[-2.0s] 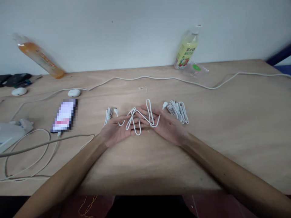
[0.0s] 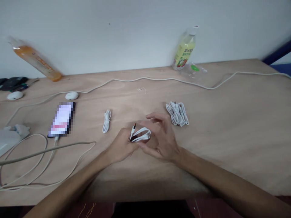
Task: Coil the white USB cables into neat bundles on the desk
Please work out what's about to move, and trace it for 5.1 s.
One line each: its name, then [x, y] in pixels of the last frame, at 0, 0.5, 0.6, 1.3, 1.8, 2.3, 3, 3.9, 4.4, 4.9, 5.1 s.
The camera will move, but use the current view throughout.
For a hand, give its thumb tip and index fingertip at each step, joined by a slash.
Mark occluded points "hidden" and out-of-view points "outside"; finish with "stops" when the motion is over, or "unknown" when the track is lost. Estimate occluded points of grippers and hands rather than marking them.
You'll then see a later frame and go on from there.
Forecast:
white USB cable: [140, 134] [143, 139] [142, 136] [139, 127] [139, 125] [139, 125] [138, 129] stops
left hand: [148, 142]/[148, 142] [150, 145]/[150, 144] [151, 143]/[151, 141] [146, 125]/[141, 123] [140, 120]/[136, 121] [142, 122]/[140, 122] [144, 124]/[143, 126] [144, 124]/[143, 127] [145, 125]/[142, 128] [144, 126]/[142, 128] [145, 127]/[139, 128]
right hand: [138, 142]/[135, 126] [140, 137]/[140, 135] [142, 134]/[141, 132] [143, 125]/[147, 113] [148, 117]/[150, 115] [144, 121]/[145, 125] [141, 124]/[145, 126] [141, 126]/[145, 128] [141, 125]/[145, 127] [141, 126]/[145, 127] [142, 125]/[142, 124]

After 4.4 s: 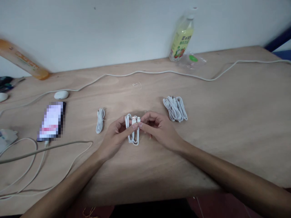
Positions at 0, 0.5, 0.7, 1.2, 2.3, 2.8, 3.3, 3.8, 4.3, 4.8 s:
left hand: [139, 124]/[137, 127] [139, 124]/[137, 126] [140, 126]/[134, 127] [138, 123]/[140, 128] [138, 121]/[144, 127] [138, 121]/[144, 124] [138, 122]/[144, 126] [138, 122]/[143, 127] [138, 122]/[144, 125] [138, 122]/[144, 124]
right hand: [136, 125]/[140, 126] [135, 125]/[140, 126] [136, 125]/[136, 123] [136, 124]/[140, 123] [134, 124]/[143, 129] [134, 125]/[144, 129] [133, 126]/[145, 129] stops

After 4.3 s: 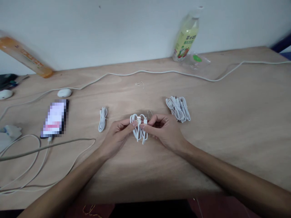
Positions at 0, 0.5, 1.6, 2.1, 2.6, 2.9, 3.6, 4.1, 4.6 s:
white USB cable: [139, 127] [139, 127] [137, 125] [136, 121] [138, 128] [138, 126] [138, 118] stops
left hand: [141, 121]/[147, 124] [141, 121]/[147, 124] [132, 116]/[139, 106] [133, 116]/[130, 97] [135, 115]/[150, 112] [136, 116]/[141, 102] [125, 110]/[139, 107] [121, 109]/[139, 105] [121, 110]/[135, 103]
right hand: [136, 127]/[148, 129] [136, 127]/[149, 130] [147, 112]/[147, 121] [139, 122]/[135, 117] [136, 124]/[141, 134] [143, 116]/[137, 125] [154, 105]/[141, 107] [158, 109]/[145, 103] [156, 121]/[142, 109]

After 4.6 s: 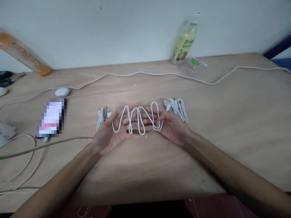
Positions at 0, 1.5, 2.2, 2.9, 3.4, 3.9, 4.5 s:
left hand: [120, 110]/[134, 104] [105, 102]/[132, 102] [115, 109]/[131, 102] [111, 107]/[132, 103] [108, 105]/[135, 105] stops

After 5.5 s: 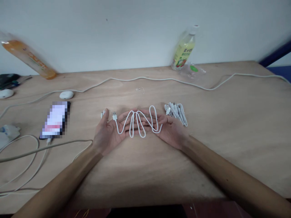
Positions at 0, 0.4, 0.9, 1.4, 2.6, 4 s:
white USB cable: [138, 122] [138, 123] [138, 123] [138, 122] [137, 131] [145, 140]
left hand: [111, 107]/[137, 109] [109, 107]/[136, 108] [111, 106]/[136, 106] [125, 115]/[135, 108] [134, 121]/[143, 117] [145, 141]/[140, 150]
right hand: [156, 123]/[141, 113] [156, 124]/[142, 114] [156, 123]/[141, 112] [152, 113]/[141, 114] [136, 139]/[134, 128] [147, 134]/[144, 137]

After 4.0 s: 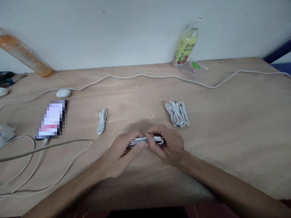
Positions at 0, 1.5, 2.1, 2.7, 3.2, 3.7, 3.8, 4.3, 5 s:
white USB cable: [146, 141] [146, 141] [144, 139] [145, 141] [146, 139] [147, 139] [147, 139] [146, 138] [139, 122]
left hand: [145, 142]/[140, 151] [140, 137]/[138, 151] [147, 140]/[141, 142] [144, 139]/[143, 150] [147, 140]/[144, 139] [147, 140]/[144, 138] [147, 140]/[144, 139] [145, 139]/[142, 141] [136, 127]/[134, 138]
right hand: [148, 135]/[145, 138] [147, 131]/[150, 147] [145, 127]/[155, 144] [146, 131]/[147, 143] [147, 125]/[156, 143] [146, 125]/[157, 142] [147, 124]/[157, 141] [145, 124]/[155, 141] [158, 114]/[150, 120]

